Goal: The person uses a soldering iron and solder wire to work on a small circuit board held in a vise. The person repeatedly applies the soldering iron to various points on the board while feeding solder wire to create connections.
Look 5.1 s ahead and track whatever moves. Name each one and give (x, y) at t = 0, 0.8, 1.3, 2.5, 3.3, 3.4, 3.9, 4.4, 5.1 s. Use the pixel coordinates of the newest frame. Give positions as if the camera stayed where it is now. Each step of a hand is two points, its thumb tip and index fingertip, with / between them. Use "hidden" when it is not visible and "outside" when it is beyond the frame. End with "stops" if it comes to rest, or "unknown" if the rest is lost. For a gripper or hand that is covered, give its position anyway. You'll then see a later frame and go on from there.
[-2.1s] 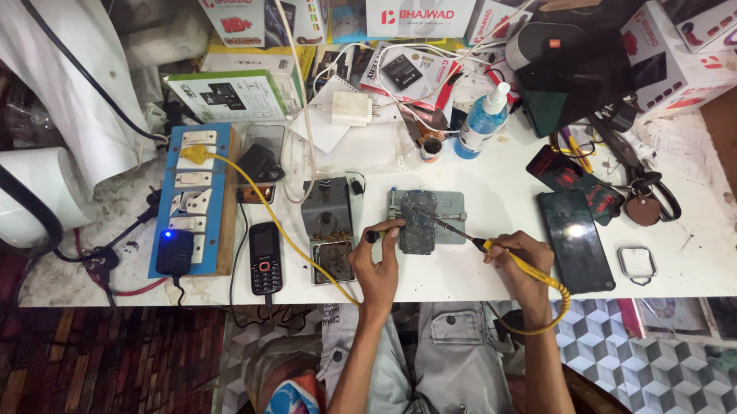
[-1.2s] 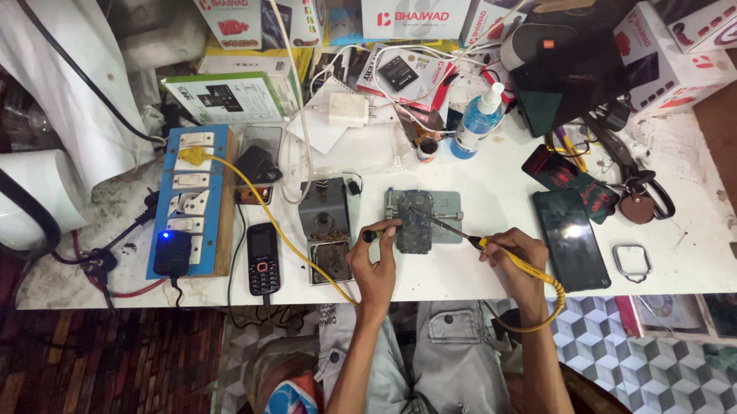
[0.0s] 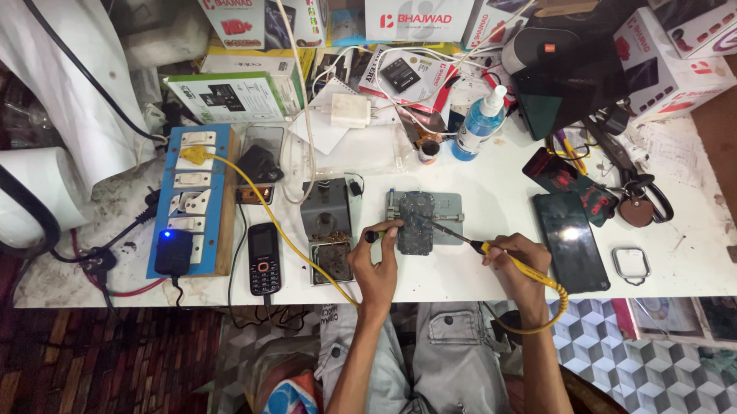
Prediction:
yellow soldering iron: (486, 247) (481, 247) (487, 250) (489, 252) (487, 247) (489, 247) (487, 248) (491, 246) (501, 241)
right hand: (495, 250)/(492, 253) (487, 250)/(486, 248) (499, 253)/(494, 252) (502, 259)/(496, 252) (495, 250)/(492, 249) (497, 251)/(494, 248) (496, 251)/(493, 249) (500, 250)/(496, 248) (510, 243)/(505, 242)

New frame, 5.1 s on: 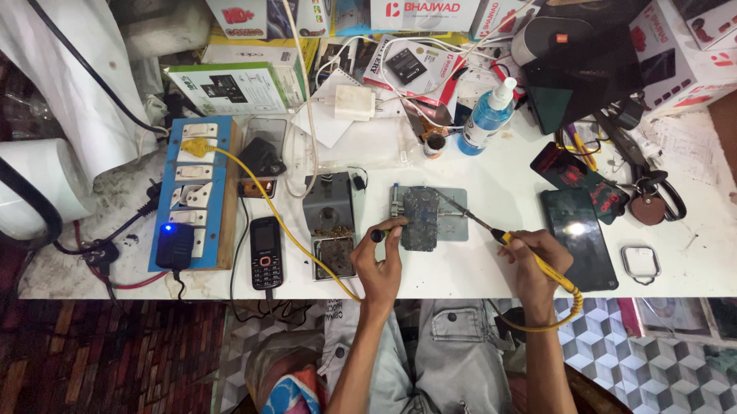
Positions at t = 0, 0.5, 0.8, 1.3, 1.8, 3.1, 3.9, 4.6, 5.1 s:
yellow soldering iron: (507, 238) (499, 238) (499, 246) stops
green and black screwdriver: (383, 233) (383, 233) (382, 234) (383, 244) (429, 259) (412, 215) (416, 210) (396, 197) (381, 210)
left hand: (398, 227)/(400, 221) (397, 227)/(399, 222) (396, 226)/(398, 221) (398, 234)/(400, 228) (431, 267)/(420, 254) (408, 221)/(405, 213) (413, 215)/(412, 205) (406, 200)/(404, 194) (399, 209)/(402, 209)
right hand: (516, 240)/(511, 240) (507, 240)/(504, 241) (508, 249)/(505, 245) (508, 249)/(504, 248) (510, 249)/(506, 246) (509, 261)/(504, 255) (508, 259)/(503, 252) (509, 254)/(507, 252) (509, 253)/(504, 248)

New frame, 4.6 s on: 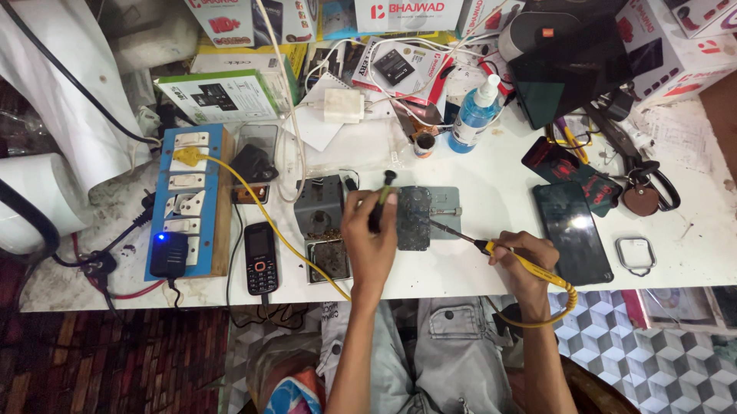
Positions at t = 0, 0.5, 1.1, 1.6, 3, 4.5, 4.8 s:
green and black screwdriver: (382, 197) (368, 210) (381, 224) (371, 218) (367, 222) (371, 225) (369, 230)
left hand: (393, 200)/(390, 193) (385, 209)/(389, 209) (402, 221)/(401, 222) (388, 213)/(390, 214) (385, 213)/(389, 211) (388, 218)/(390, 213) (386, 221)/(389, 216)

